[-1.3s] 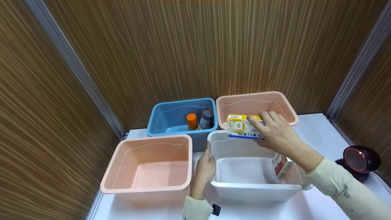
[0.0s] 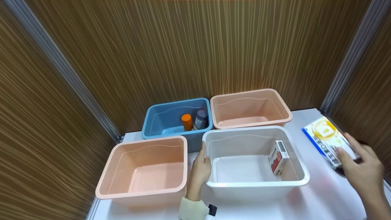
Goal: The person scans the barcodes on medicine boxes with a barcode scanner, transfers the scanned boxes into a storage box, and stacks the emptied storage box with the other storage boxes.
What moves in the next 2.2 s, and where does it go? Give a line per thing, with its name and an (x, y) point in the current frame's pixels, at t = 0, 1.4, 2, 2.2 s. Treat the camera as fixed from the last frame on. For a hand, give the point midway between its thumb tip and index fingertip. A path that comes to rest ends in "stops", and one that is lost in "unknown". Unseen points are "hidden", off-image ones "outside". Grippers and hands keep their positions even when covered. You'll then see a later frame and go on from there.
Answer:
yellow and white medicine box: hidden (333, 155) (305, 96) (282, 89)

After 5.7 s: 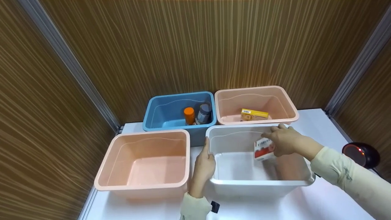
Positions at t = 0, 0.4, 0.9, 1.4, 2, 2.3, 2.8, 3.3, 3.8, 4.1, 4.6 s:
red and white medicine box: (267, 148) (268, 134) (299, 129) (322, 134) (333, 157) (333, 172) (337, 165) (332, 133) (312, 99) (285, 87) (266, 87)
right hand: (272, 144) (278, 135) (312, 137) (334, 142) (341, 165) (341, 178) (346, 172) (344, 141) (323, 103) (297, 87) (279, 86)

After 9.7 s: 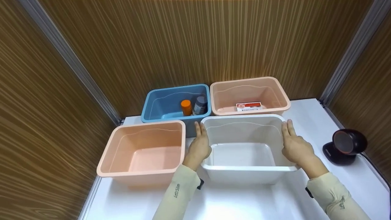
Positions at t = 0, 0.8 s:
white plastic storage box: (248, 148) (251, 139)
left hand: (208, 132) (203, 122)
right hand: (288, 133) (297, 119)

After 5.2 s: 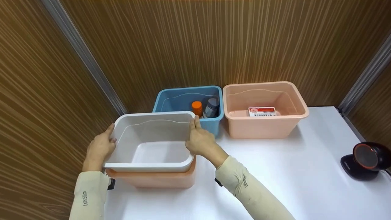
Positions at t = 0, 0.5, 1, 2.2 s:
white plastic storage box: (152, 144) (154, 147) (154, 149) (160, 150)
pink plastic storage box: (153, 177) (153, 177) (153, 177) (161, 182)
left hand: (118, 130) (120, 135) (121, 136) (127, 136)
right hand: (194, 127) (194, 132) (194, 134) (202, 134)

